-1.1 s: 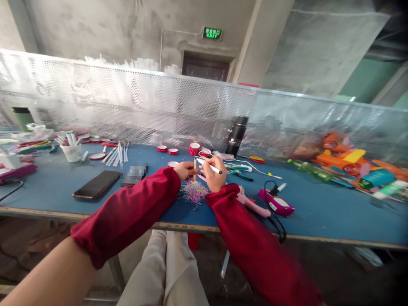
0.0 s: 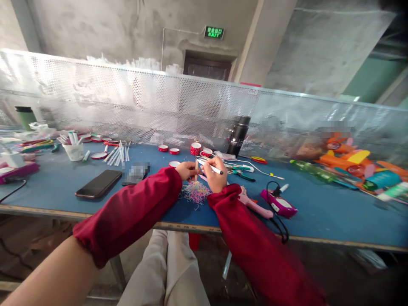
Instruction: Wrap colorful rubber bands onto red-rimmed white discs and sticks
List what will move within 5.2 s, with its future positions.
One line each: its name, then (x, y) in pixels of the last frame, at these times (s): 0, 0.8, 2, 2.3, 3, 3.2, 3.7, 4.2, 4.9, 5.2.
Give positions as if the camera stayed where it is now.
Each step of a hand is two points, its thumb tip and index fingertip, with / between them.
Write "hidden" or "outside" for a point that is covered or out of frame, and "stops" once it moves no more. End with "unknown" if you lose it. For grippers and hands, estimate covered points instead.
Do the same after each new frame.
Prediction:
left hand: (203, 173)/(198, 173) (203, 172)/(198, 173) (203, 171)/(198, 172) (203, 171)/(199, 171) (201, 163)/(201, 168) (203, 164)/(200, 169) (201, 167)/(201, 170) stops

